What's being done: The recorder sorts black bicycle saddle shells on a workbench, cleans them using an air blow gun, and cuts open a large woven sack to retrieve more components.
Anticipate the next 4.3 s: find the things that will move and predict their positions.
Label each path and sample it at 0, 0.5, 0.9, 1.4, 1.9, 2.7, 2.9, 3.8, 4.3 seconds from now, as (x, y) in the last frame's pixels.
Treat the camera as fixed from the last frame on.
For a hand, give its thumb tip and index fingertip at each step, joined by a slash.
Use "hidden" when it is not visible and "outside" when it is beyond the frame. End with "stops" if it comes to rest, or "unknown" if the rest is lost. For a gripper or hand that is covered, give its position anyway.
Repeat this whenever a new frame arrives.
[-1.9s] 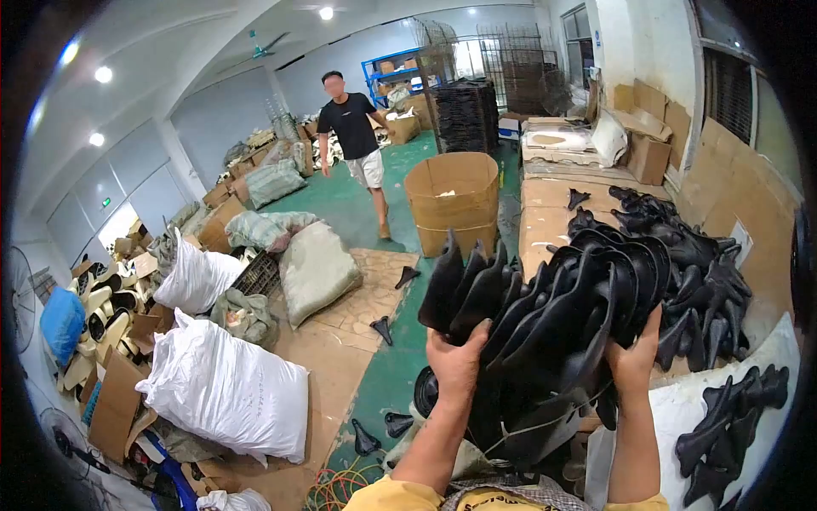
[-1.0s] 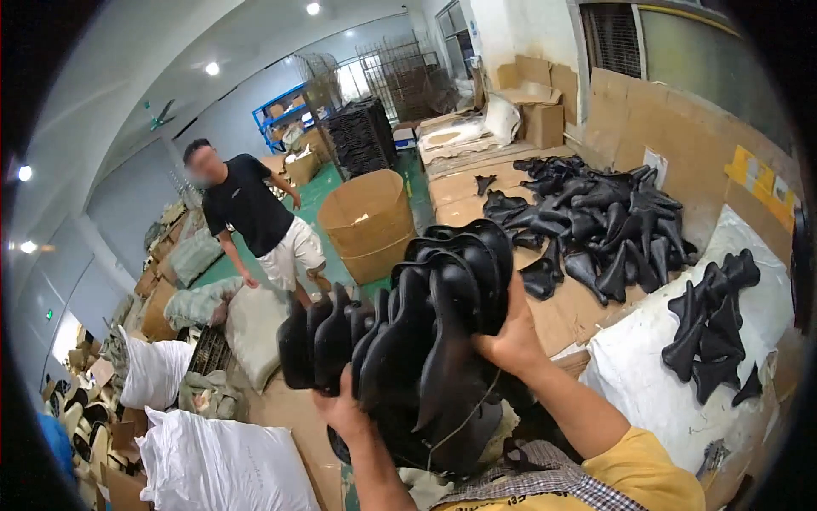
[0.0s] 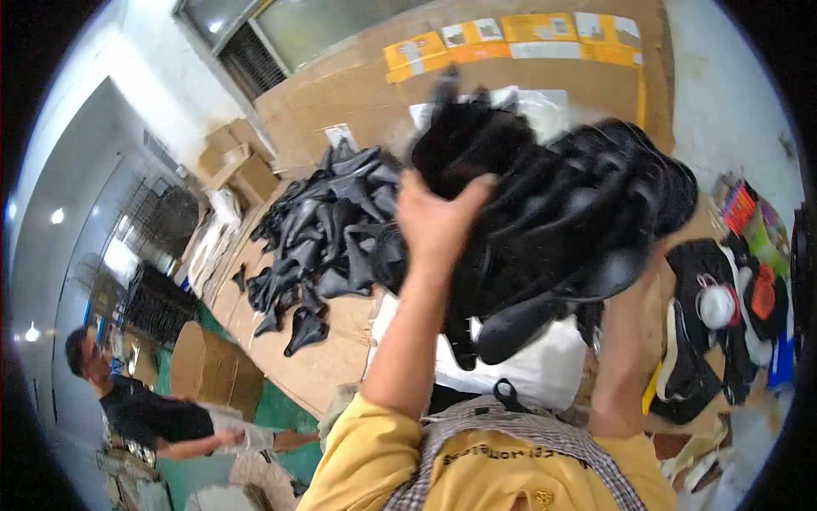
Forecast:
large bundle of black saddle shells: (543, 224) (598, 267) (533, 216) (508, 231) stops
black saddle shell: hidden hidden hidden (573, 182) (585, 206) (579, 229) (571, 221) hidden hidden
black saddle shell: hidden hidden hidden (409, 263) (420, 274) (415, 270) (415, 270) (404, 292) (429, 341)
black saddle shell: hidden hidden hidden (439, 277) (439, 277) (439, 277) (439, 277) (453, 269) (411, 300)
left hand: (481, 181)/(439, 166) (579, 207)/(560, 187) (519, 144)/(506, 145) (391, 249)/(390, 253) (438, 292)/(416, 271) (479, 262)/(467, 253) (497, 279)/(488, 272) (403, 317)/(404, 320) (410, 376)/(412, 366)
right hand: (603, 227)/(636, 209) (632, 278)/(666, 278) (545, 240)/(585, 221) (515, 258)/(533, 231) (584, 236)/(590, 240) (614, 187)/(608, 203) (591, 170)/(592, 177) (469, 278)/(471, 281) (444, 290)/(439, 285)

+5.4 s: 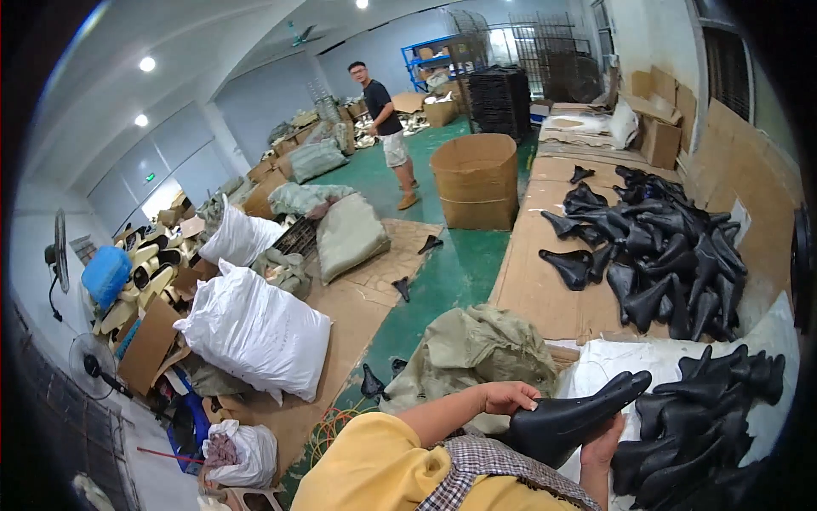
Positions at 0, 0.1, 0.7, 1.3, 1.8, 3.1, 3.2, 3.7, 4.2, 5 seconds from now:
large green woven sack: (472, 358) (472, 358) (472, 358) (472, 358) (472, 358) (472, 358) (472, 358) (472, 358) (479, 370) (389, 349)
black saddle shell: (568, 422) (562, 423) (611, 472) (602, 502) (602, 502) (602, 502) (602, 502) (602, 502) hidden hidden
black saddle shell: (600, 406) (599, 407) (623, 483) hidden hidden hidden hidden hidden hidden hidden
left hand: (534, 408)/(538, 407) (528, 409)/(533, 409) (531, 415)/(534, 412) (536, 441)/(536, 433) (496, 436)/(491, 431) (506, 434)/(502, 431) (505, 436)/(502, 434) (486, 434)/(482, 434) (485, 395)/(488, 404) (307, 388)/(300, 385)
right hand: (620, 410)/(609, 395) (584, 410)/(592, 395) (617, 462)/(633, 453) (711, 475)/(723, 471) (732, 439)/(744, 420) (751, 418)/(763, 404) (732, 425)/(741, 409) unknown

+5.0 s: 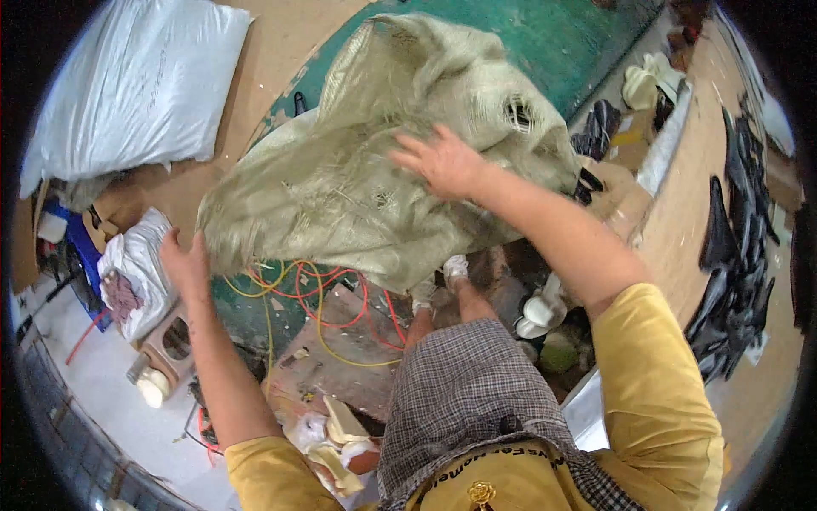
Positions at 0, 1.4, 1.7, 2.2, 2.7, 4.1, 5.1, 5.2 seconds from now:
large green woven sack: (396, 160) (458, 194) (462, 185) (469, 187) (460, 188) (465, 196) stops
small stack of black saddle shells: hidden (489, 170) (489, 170) (489, 170) (491, 164) (466, 200) (430, 208) (415, 203)
left hand: (189, 234)/(175, 228) (499, 251)/(494, 253) (476, 191)/(474, 189) (472, 198)/(466, 200) (475, 199)/(463, 205) (468, 246)/(461, 246) (408, 270)/(407, 261) (373, 268)/(371, 256)
right hand: (429, 178)/(396, 153) (558, 158)/(563, 160) (561, 135)/(558, 117) (535, 134)/(532, 118) (552, 105)/(550, 108) (482, 158)/(494, 169) (456, 196)/(454, 176) (443, 192)/(431, 160)

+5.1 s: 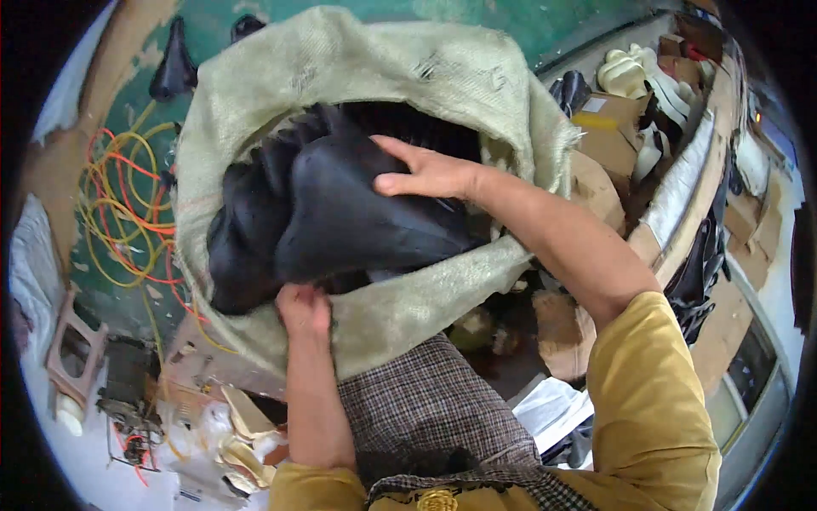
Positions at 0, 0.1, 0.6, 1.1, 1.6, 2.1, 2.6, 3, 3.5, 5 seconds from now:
small stack of black saddle shells: (325, 211) (294, 232) hidden (608, 500) (577, 502) (570, 455) (560, 445) stops
black saddle shell: hidden hidden hidden hidden hidden (565, 423) (555, 403) (620, 453) (566, 410) (566, 414)
left hand: (295, 280)/(294, 263) (243, 301)/(240, 276) unknown
right hand: (372, 189)/(368, 142) (353, 210)/(333, 123) unknown

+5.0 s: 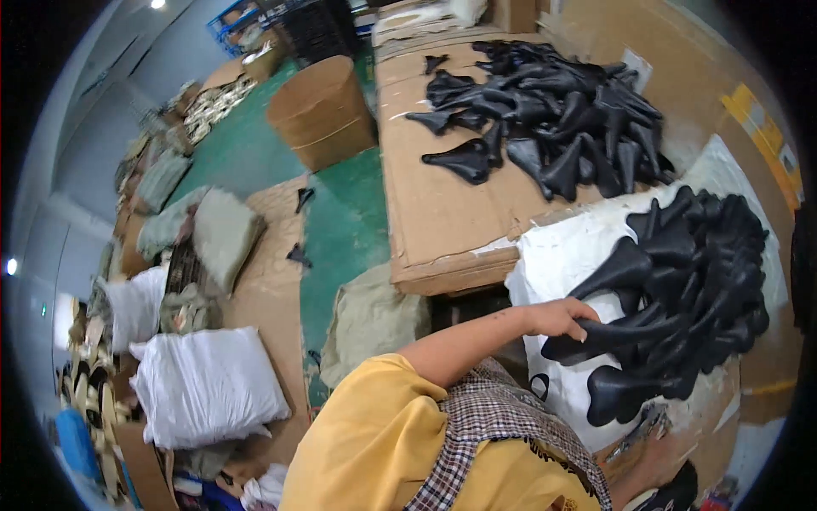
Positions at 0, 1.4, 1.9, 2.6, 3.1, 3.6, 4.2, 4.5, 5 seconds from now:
metal air spray gun: (648, 428) outside outside outside outside outside outside outside outside
black saddle shell: (600, 339) (633, 390) (628, 327) (638, 385) (635, 395) (646, 386) (646, 386) (646, 386) (675, 352)
black saddle shell: hidden (633, 412) (633, 412) (633, 412) (609, 411) (612, 367) (648, 399) (642, 158) hidden
left hand: (585, 344)/(601, 335) (620, 362)/(635, 362) (607, 313)/(623, 308) (623, 375)/(634, 375) (607, 390)/(616, 378) (578, 354)/(596, 347) (621, 386)/(632, 372) (608, 156)/(599, 144) (646, 355)/(644, 347)
right hand: (658, 436)/(666, 435) outside outside outside outside outside outside outside outside

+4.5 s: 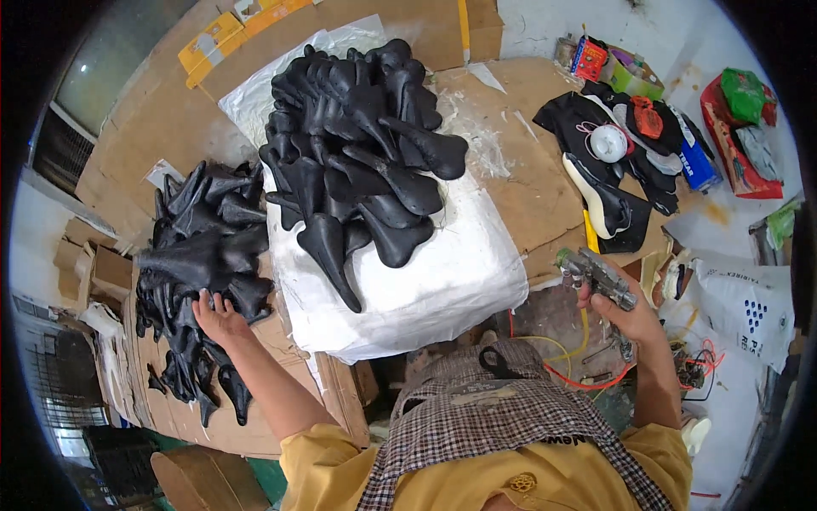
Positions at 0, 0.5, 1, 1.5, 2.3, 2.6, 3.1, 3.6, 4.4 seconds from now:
metal air spray gun: (597, 276) (597, 182) (585, 197) (573, 191) (562, 198) (579, 210) (612, 206) (608, 194) (583, 232)
black saddle shell: (402, 185) (408, 181) (404, 99) (399, 153) (396, 169) hidden hidden hidden hidden
black saddle shell: hidden hidden hidden hidden (298, 237) (366, 199) (390, 198) (399, 191) (403, 134)
left hand: (211, 287)/(204, 288) (409, 218)/(402, 219) (349, 185)/(348, 178) (346, 185)/(342, 183) (270, 260)/(265, 256) (329, 216)/(324, 211) (361, 213)/(353, 212) (379, 202)/(369, 201) (365, 138)/(354, 135)
right hand: (594, 300)/(592, 259) (602, 207)/(579, 172) (586, 213)/(573, 188) (578, 211)/(558, 183) (566, 222)/(547, 185) (586, 232)/(567, 195) (609, 221)/(602, 192) (603, 212)/(596, 184) (579, 249)/(578, 221)

